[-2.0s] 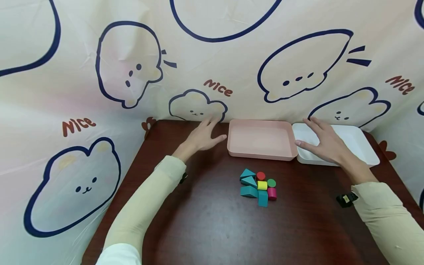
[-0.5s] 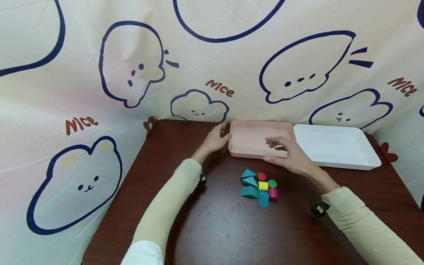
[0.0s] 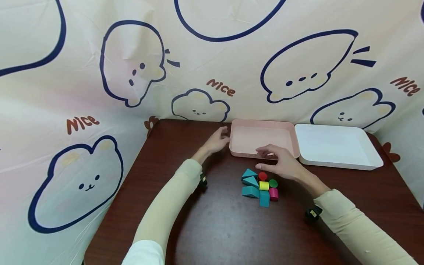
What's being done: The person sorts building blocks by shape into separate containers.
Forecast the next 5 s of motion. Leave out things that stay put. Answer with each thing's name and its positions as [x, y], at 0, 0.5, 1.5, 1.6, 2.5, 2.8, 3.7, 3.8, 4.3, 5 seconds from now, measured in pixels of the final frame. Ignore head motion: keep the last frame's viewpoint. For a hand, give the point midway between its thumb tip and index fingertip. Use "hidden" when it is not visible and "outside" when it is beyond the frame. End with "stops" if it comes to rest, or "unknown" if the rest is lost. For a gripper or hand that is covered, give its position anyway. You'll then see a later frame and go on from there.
teal triangular block: [249, 174] [249, 174] [248, 173] [247, 173] [247, 173] [247, 173] [246, 172] [246, 171] [248, 168] [257, 155]
right hand: [253, 159] [247, 165] [244, 172] [244, 172] [243, 172] [243, 172] [242, 171] [243, 171] [245, 168] [254, 154]

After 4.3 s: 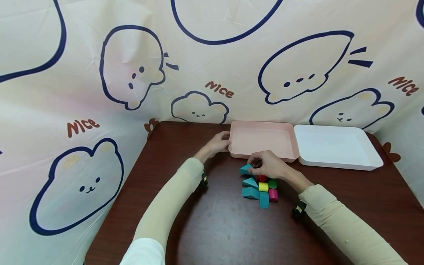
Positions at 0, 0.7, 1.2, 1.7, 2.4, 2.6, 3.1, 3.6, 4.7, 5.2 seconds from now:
teal triangular block: [246, 169] [255, 156] [268, 150] [276, 148] [283, 147] [283, 147] [284, 148] [283, 153] stops
right hand: [244, 169] [253, 155] [266, 148] [274, 145] [281, 144] [282, 144] [284, 145] [283, 145] [266, 150] [254, 158]

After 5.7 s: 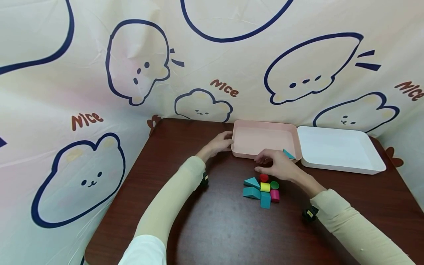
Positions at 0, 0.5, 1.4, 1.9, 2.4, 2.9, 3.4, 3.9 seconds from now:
right hand: [251, 165] [248, 172] [246, 180] stops

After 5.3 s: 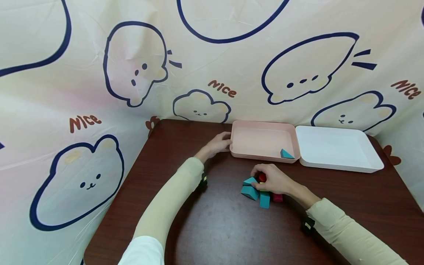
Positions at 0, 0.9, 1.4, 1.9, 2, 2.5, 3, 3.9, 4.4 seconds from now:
teal triangular block: [250, 181] [250, 181] [250, 180] [253, 167] [253, 164] [261, 153] [270, 147] [274, 144] [275, 146]
right hand: [247, 181] [247, 181] [247, 179] [250, 168] [251, 165] [259, 153] [267, 146] [272, 142] [274, 143]

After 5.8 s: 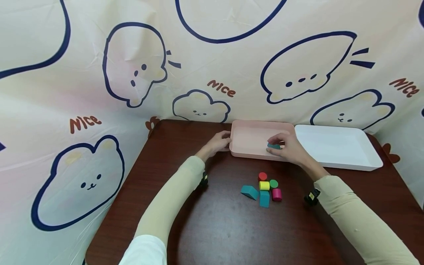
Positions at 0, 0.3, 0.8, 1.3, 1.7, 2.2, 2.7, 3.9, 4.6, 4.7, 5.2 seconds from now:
teal triangular block: [250, 191] [250, 191] [250, 191] [250, 191] [250, 191] [250, 191] [250, 191] [248, 191] [249, 172] [250, 169] [255, 158]
right hand: [263, 145] [258, 149] [250, 158] [246, 166] [244, 172] [242, 178] [241, 186] [240, 190] [244, 171] [246, 168] [250, 156]

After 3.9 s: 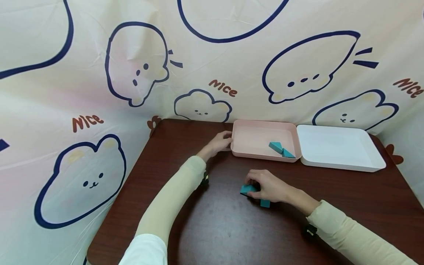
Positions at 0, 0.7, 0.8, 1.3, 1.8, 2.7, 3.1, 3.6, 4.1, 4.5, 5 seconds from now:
teal triangular block: [249, 191] [250, 172] [252, 169] [256, 158] [260, 152] [265, 144] [267, 147] [269, 148] stops
right hand: [241, 190] [245, 171] [247, 168] [251, 156] [255, 150] [261, 141] [264, 143] [265, 144] [267, 144] [268, 147] [265, 155]

